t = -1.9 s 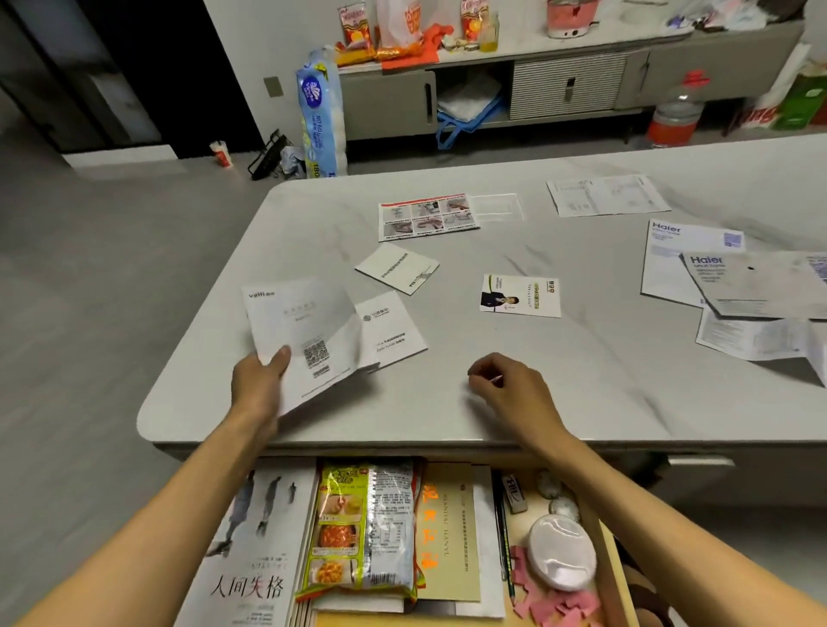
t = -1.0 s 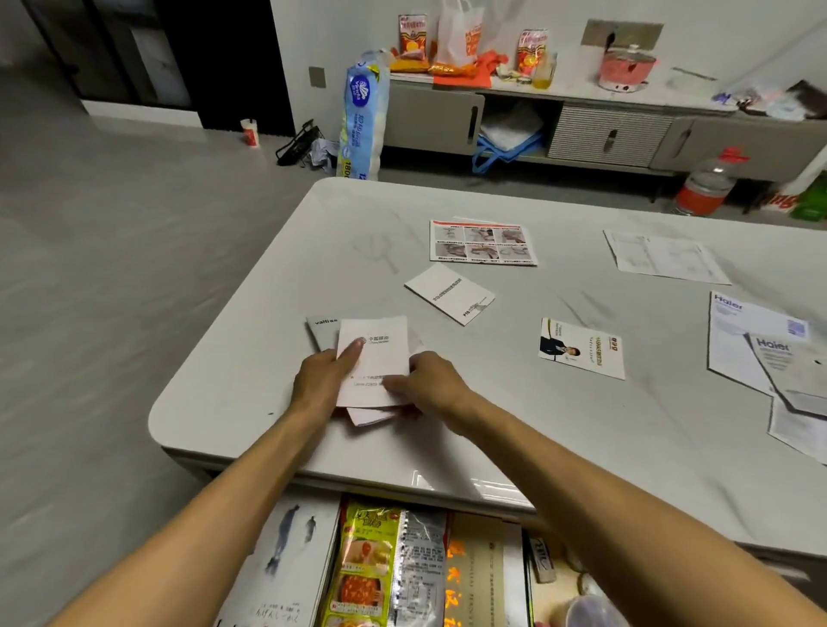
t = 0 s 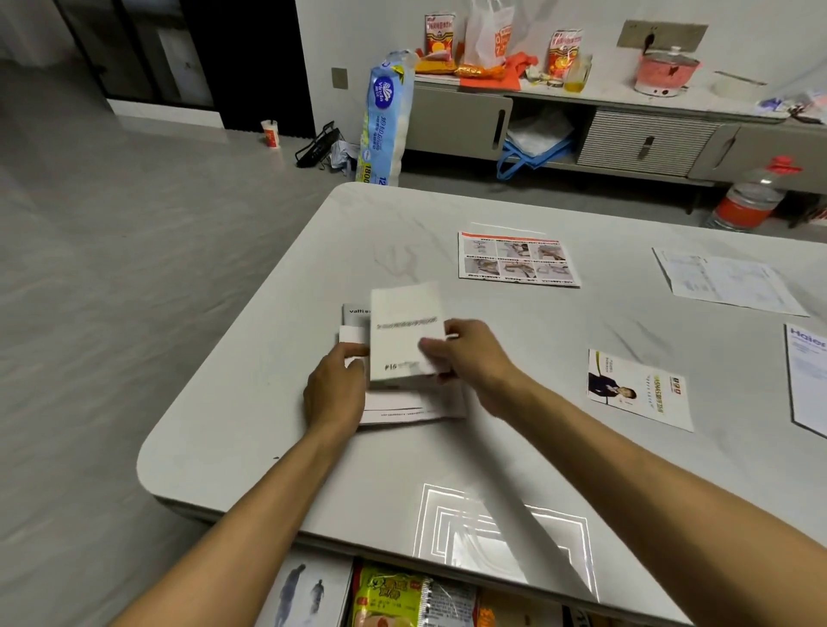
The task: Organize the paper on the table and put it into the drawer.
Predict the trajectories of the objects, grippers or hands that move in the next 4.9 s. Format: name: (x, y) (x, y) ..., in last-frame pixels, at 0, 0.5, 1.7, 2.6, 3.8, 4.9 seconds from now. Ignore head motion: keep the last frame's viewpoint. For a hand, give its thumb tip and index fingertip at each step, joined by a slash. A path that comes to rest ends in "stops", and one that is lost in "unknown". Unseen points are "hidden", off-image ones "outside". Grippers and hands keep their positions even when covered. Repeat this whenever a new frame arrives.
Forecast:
white Vatti manual with QR code: (413, 394) (423, 360) (421, 346) hidden hidden hidden
small cream booklet: (407, 331) (379, 354) (382, 352) hidden hidden hidden
illustrated instruction sheet with red stripe: (517, 259) (517, 259) (482, 301) (410, 346) (680, 444) (760, 479)
card with man in suit: (638, 388) (638, 388) (638, 388) (638, 388) (657, 430) (702, 459)
left hand: (349, 361)/(363, 351) (364, 347)/(338, 324) (358, 345)/(358, 345) (395, 337)/(393, 350) (685, 443)/(679, 428) (727, 467)/(725, 441)
right hand: (422, 348)/(423, 349) (453, 308)/(468, 294) (462, 310)/(469, 261) (440, 335)/(440, 345) (738, 450)/(716, 441) outside

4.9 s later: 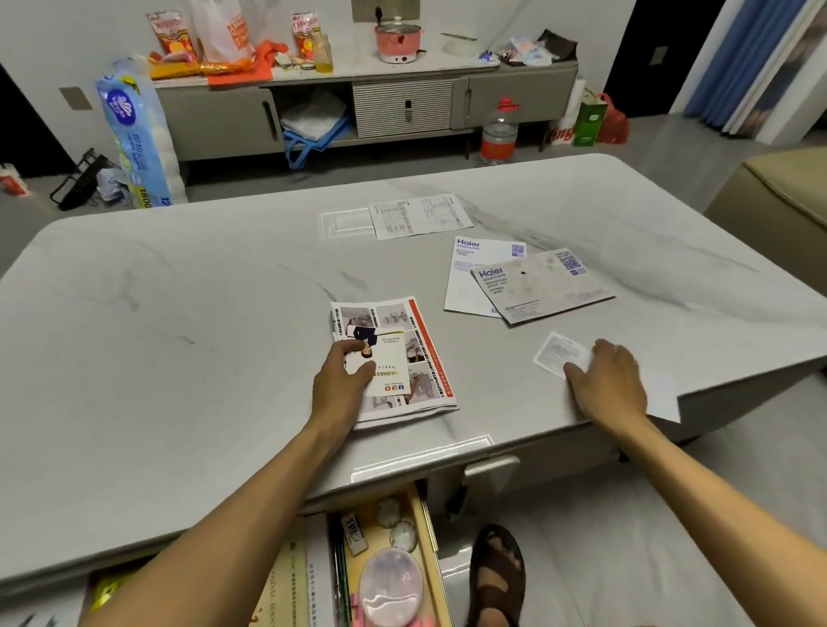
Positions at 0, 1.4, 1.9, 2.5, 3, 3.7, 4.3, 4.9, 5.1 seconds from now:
illustrated instruction sheet with red stripe: (411, 359) (346, 315) (332, 327) (326, 349) (379, 361) (385, 352) (381, 349) (313, 320) hidden
card with man in suit: (381, 361) (350, 334) (319, 337) (325, 332) (344, 341) (355, 340) (353, 338) hidden hidden
white accordion-fold leaflet: (605, 374) (367, 354) (313, 363) (343, 342) (342, 362) (349, 355) (346, 350) hidden hidden
stained gray Haier booklet: (543, 284) (543, 284) (543, 284) (543, 284) (543, 284) (517, 248) (468, 290) (364, 331) (336, 334)
left hand: (367, 362)/(366, 343) (369, 350)/(384, 351) (321, 339)/(346, 336) (335, 336)/(356, 350) (337, 365)/(329, 341) (343, 360)/(351, 350) (340, 358)/(347, 346) (339, 333)/(346, 345) (321, 349)/(323, 342)
right hand: (573, 366)/(594, 345) (366, 351)/(354, 338) (347, 364)/(341, 328) (383, 355)/(374, 334) (459, 319)/(498, 309) (544, 280)/(544, 269) (468, 304)/(510, 294) (388, 343)/(397, 328) (362, 340)/(368, 323)

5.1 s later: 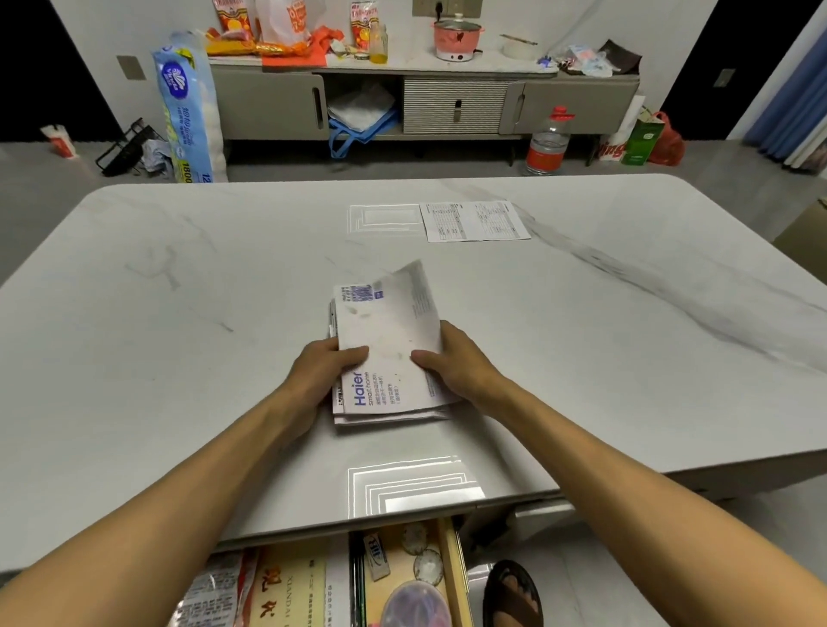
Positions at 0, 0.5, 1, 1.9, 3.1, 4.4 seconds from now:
stained gray Haier booklet: (389, 344) (302, 288) (294, 279) hidden hidden hidden
white sheet with printed tables: (474, 221) (474, 221) (461, 218) (276, 388) (300, 343) outside
left hand: (368, 357)/(370, 349) (289, 305)/(265, 268) (288, 305)/(289, 292) (243, 373)/(266, 385) (274, 372)/(272, 357) outside
right hand: (412, 352)/(417, 334) (402, 254)/(419, 230) (436, 232)/(436, 228) (324, 457)/(306, 441) (312, 398)/(317, 376) outside

